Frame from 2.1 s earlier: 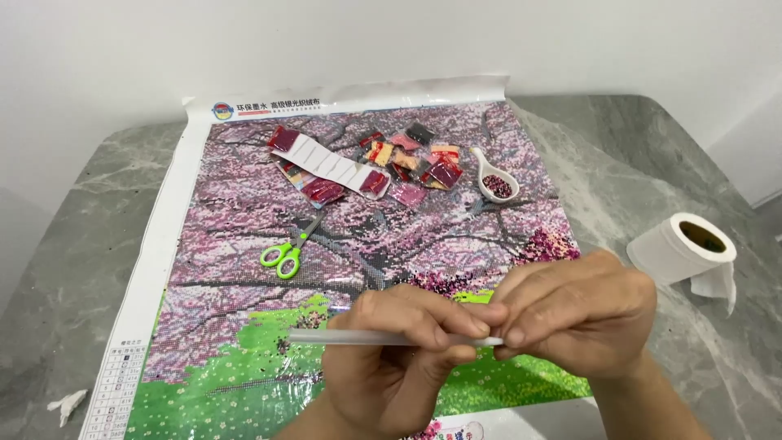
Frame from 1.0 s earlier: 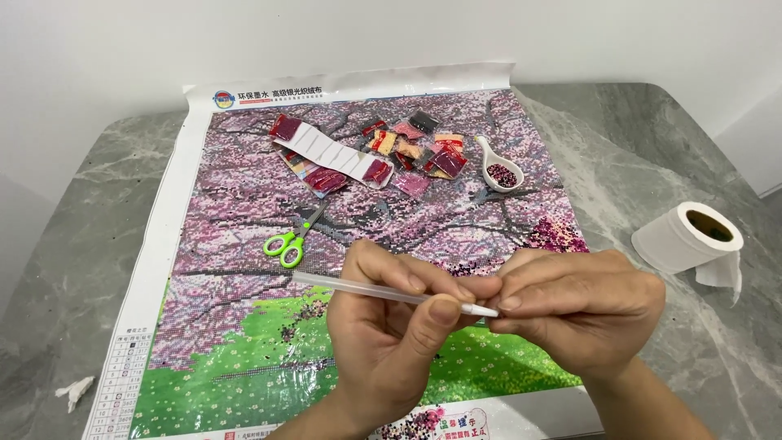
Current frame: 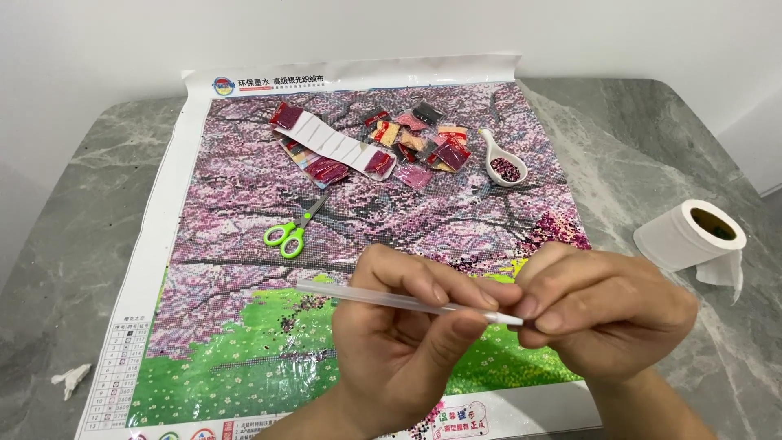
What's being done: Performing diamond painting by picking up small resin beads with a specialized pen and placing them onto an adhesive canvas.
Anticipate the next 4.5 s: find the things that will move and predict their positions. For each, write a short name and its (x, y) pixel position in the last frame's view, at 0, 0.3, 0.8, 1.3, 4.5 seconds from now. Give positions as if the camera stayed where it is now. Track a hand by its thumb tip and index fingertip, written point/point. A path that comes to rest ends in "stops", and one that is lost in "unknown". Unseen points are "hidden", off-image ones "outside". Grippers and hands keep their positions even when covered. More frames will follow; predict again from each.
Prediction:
translucent diamond painting pen: (409, 303) (412, 305) (421, 292) (419, 288) (370, 285)
left hand: (474, 317)/(435, 298) (477, 321)/(439, 302) (474, 308)/(434, 287) (467, 301)/(434, 285) (416, 296)/(385, 281)
right hand: (523, 339)/(540, 324) (527, 337)/(542, 322) (514, 332)/(535, 319) (511, 326)/(531, 316) unknown

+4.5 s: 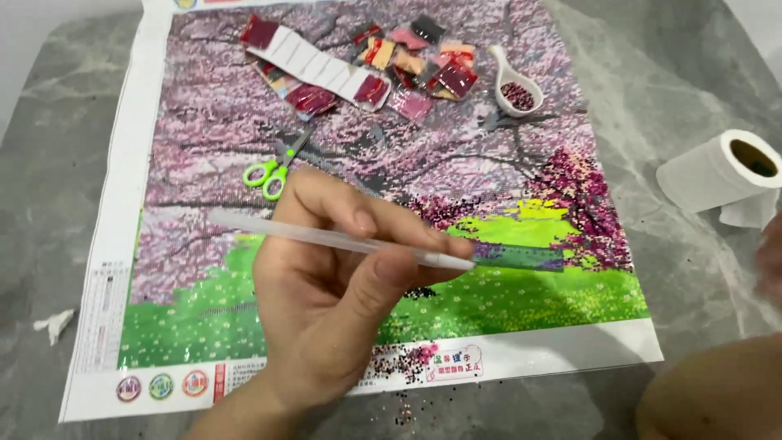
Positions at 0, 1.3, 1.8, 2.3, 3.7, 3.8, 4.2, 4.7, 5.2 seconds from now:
translucent diamond painting pen: (342, 241) (372, 332) (340, 311) (358, 308) (414, 294) (414, 298) (415, 300) (382, 163) (397, 182)
left hand: (404, 255)/(364, 235) (385, 337)/(388, 323) (371, 331)/(360, 304) (395, 333)/(377, 303) (477, 333)/(439, 295) (478, 336)/(440, 298) (476, 344)/(437, 301) (415, 178)/(402, 159) (420, 196)/(415, 182)

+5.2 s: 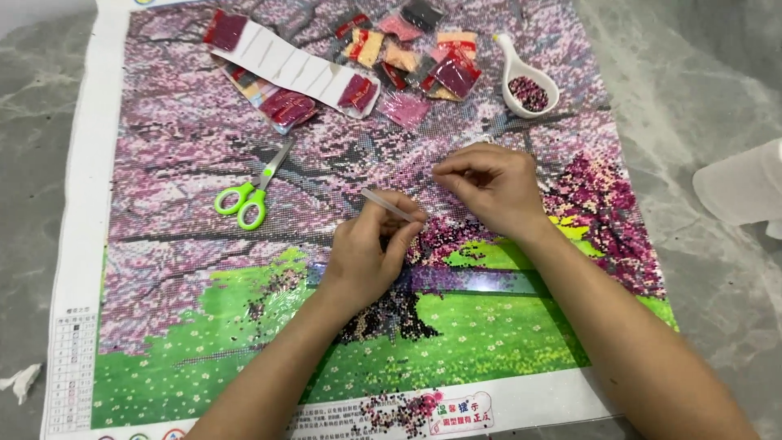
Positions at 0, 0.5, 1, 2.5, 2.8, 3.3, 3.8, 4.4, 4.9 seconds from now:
translucent diamond painting pen: (392, 208) (397, 215) (390, 212) (386, 203) (387, 202) (372, 191) (308, 176) (391, 180) (471, 183)
transparent blue ruler: (434, 279) (434, 279) (434, 279) (434, 279) (434, 279) (434, 279) (433, 241) (416, 241) (437, 247)
left hand: (419, 223)/(414, 208) (423, 226)/(420, 217) (415, 220)/(413, 213) (412, 217)/(410, 208) (413, 217)/(407, 206) (405, 211)/(395, 197) (349, 177)/(336, 175) (437, 255)/(421, 259) (455, 248)/(438, 250)
right hand: (441, 176)/(437, 171) (441, 175)/(435, 176) (440, 176)/(434, 177) (436, 177)/(432, 176) (436, 177)/(430, 177) (440, 176)/(430, 177) (476, 267)/(447, 266) (487, 241)/(449, 230) (495, 243)/(452, 233)

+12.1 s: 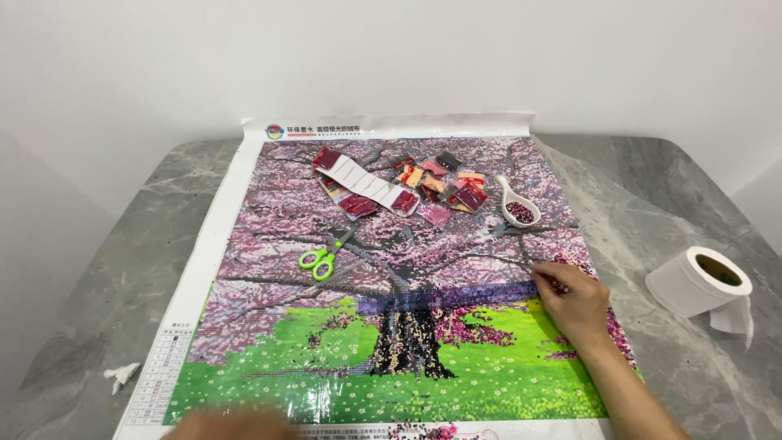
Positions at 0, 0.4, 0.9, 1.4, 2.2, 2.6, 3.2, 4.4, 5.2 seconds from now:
translucent diamond painting pen: hidden hidden (398, 230) (416, 287) (406, 316) (408, 314) (398, 277) (397, 278) (416, 284)
left hand: (296, 427)/(304, 394) (337, 279)/(344, 276) (417, 240)/(423, 232) (436, 294)/(428, 281) (436, 314)/(442, 330) (436, 314)/(422, 317) (412, 278)/(401, 267) (411, 279)/(385, 277) (418, 281)/(402, 277)
right hand: (537, 277)/(531, 268) (538, 277)/(528, 274) (469, 249)/(468, 244) (472, 308)/(473, 268) (482, 310)/(480, 262) (487, 310)/(485, 267) (472, 291)/(485, 273) (474, 286)/(488, 275) (500, 296)/(526, 275)

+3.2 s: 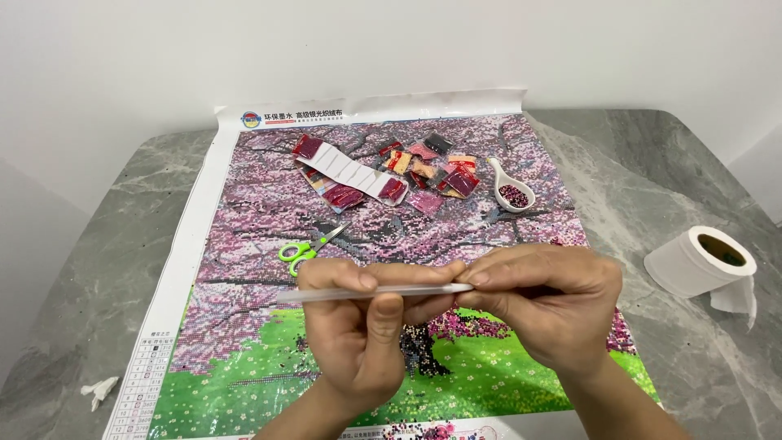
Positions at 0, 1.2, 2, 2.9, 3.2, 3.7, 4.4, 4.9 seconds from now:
translucent diamond painting pen: (376, 292) (374, 294) (397, 299) (415, 324) (422, 328) (430, 309) (413, 304) (405, 297)
left hand: (392, 294)/(380, 279) (390, 296)/(361, 293) (398, 297)/(381, 291) (424, 332)/(396, 323) (433, 339)/(403, 335) (428, 318)/(406, 306) (411, 310)/(388, 302) (402, 301)/(385, 295)
right hand: (461, 302)/(475, 282) (464, 295)/(478, 283) (493, 306)/(521, 281) (501, 290)/(533, 281) (510, 291)/(541, 277) (520, 307)/(543, 278) (499, 296)/(511, 281) (542, 269)/(541, 248)

